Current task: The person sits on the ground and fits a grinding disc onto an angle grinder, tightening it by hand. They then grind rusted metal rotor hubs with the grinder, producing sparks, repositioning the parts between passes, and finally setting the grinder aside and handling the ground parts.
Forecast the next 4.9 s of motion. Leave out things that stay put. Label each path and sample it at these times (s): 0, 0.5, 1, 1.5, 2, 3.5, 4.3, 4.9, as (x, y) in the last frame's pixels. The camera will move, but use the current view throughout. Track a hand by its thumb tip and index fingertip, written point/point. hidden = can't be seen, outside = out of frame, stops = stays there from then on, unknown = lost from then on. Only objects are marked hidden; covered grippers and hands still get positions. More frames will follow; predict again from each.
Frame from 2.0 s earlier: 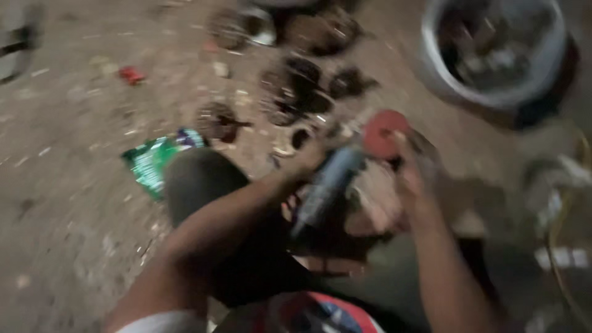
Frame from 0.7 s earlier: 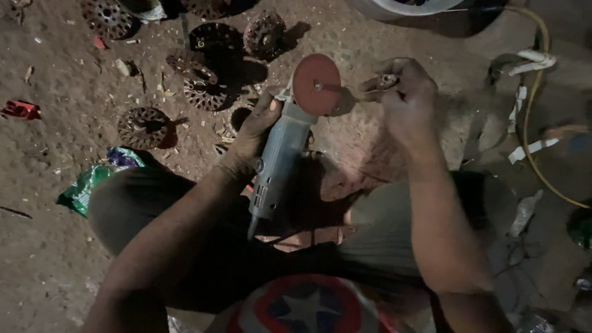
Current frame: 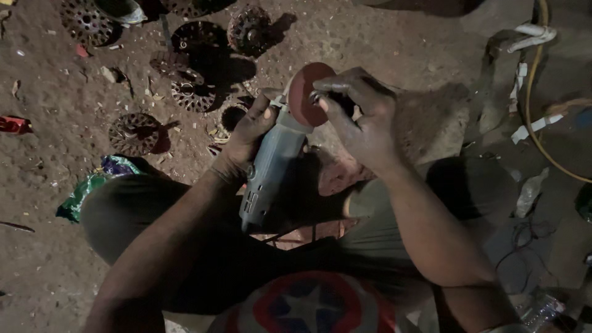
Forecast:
blue-grey angle grinder: (275, 165) (274, 160) (264, 157) (261, 153) (255, 150) (247, 137) (252, 103) (289, 134)
red grinding disc: (310, 93) (314, 92) (304, 87) (299, 83) (292, 79) (274, 61) (300, 65) (339, 105)
small metal lock nut: (315, 97) (317, 94) (306, 89) (299, 84) (296, 81) (278, 60) hidden hidden
flat metal spanner: hidden hidden hidden hidden hidden (314, 78) (314, 120) (352, 82)
left hand: (270, 114)/(286, 95) (270, 110)/(284, 94) (259, 104)/(276, 88) (253, 101)/(269, 83) (249, 99)/(264, 81) (232, 82)/(248, 76) (272, 99)/(253, 66) (301, 132)/(296, 97)
right hand: (322, 102)/(322, 86) (324, 92)/(339, 101) (314, 87)/(327, 92) (306, 80)/(315, 80) (345, 57)/(356, 81) (311, 89)/(317, 67) (307, 82)/(298, 77) (379, 51)/(379, 63)

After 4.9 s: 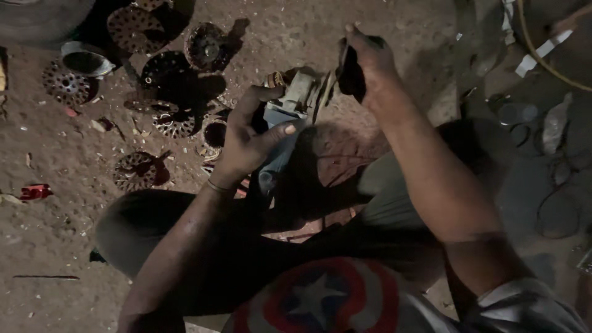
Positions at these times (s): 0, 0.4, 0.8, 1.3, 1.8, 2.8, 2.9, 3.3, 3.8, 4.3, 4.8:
blue-grey angle grinder: (282, 134) (282, 136) (278, 139) (315, 115) (345, 71) (382, 32) (394, 28) (407, 38) (423, 52) (442, 67) (276, 88)
red grinding disc: (323, 94) (323, 95) (300, 82) (310, 20) outside hidden hidden hidden hidden hidden hidden
flat metal spanner: (341, 65) (325, 83) (353, 72) hidden hidden hidden hidden (345, 119) (345, 119) (345, 119) hidden
ring-shaped metal motor stator: (215, 134) (215, 134) (215, 134) (215, 134) (215, 134) (215, 134) (215, 134) (215, 134) (215, 134) (272, 148) (228, 171)
left hand: (293, 129)/(280, 97) (292, 132)/(277, 98) (281, 110)/(246, 69) (288, 97)/(274, 49) (312, 75)/(318, 46) (337, 119)/(331, 95) (341, 134)/(339, 118) outside unknown
right hand: (353, 29)/(357, 41) (331, 49)/(331, 68) (361, 36)/(362, 41) (329, 110)/(301, 119) (349, 73)/(326, 65) outside outside (504, 79)/(480, 80) (535, 65)/(506, 70) (472, 28)/(452, 37) (282, 49)/(279, 56)

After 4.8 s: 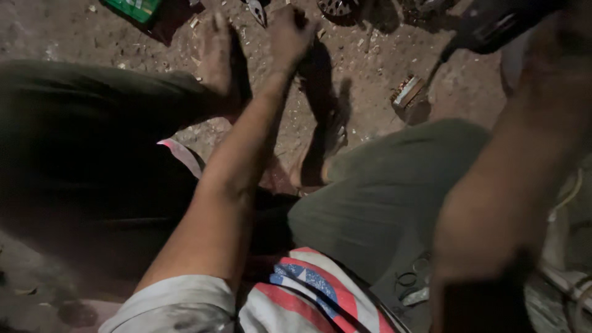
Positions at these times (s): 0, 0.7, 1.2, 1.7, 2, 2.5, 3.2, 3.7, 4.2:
blue-grey angle grinder: (509, 20) (489, 59) (463, 53) (442, 27) (452, 34) (369, 45) (351, 38) (355, 32) (353, 20)
red grinding disc: hidden hidden hidden hidden hidden (329, 21) (314, 16) (314, 15) (314, 5)
small metal lock nut: hidden hidden hidden hidden hidden hidden (309, 21) (312, 18) (312, 6)
ring-shaped metal motor stator: (301, 19) (292, 37) (286, 32) (294, 34) (294, 34) (294, 34) (293, 19) (294, 18) (297, 15)
left hand: (315, 19)/(300, 4) (308, 34)/(298, 32) (295, 30)/(285, 29) (409, 72)/(417, 19) (417, 78)/(429, 37) (267, 30)/(262, 25) (279, 10)/(277, 13) (281, 10)/(278, 14) (282, 3)/(278, 11)
right hand: (588, 2)/(563, 4) (576, 29)/(551, 31) (561, 25)/(538, 30) outside outside (351, 62)/(363, 39) (332, 54)/(341, 38) (338, 52)/(344, 35) (340, 43)/(345, 31)

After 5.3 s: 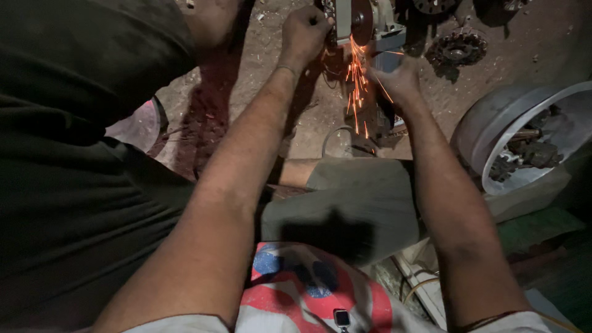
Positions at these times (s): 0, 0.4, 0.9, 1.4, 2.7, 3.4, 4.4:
left hand: (337, 13)/(329, 15) (338, 10)/(328, 14) (335, 9)/(326, 13) (335, 8)/(325, 11) (333, 5)/(324, 11) stops

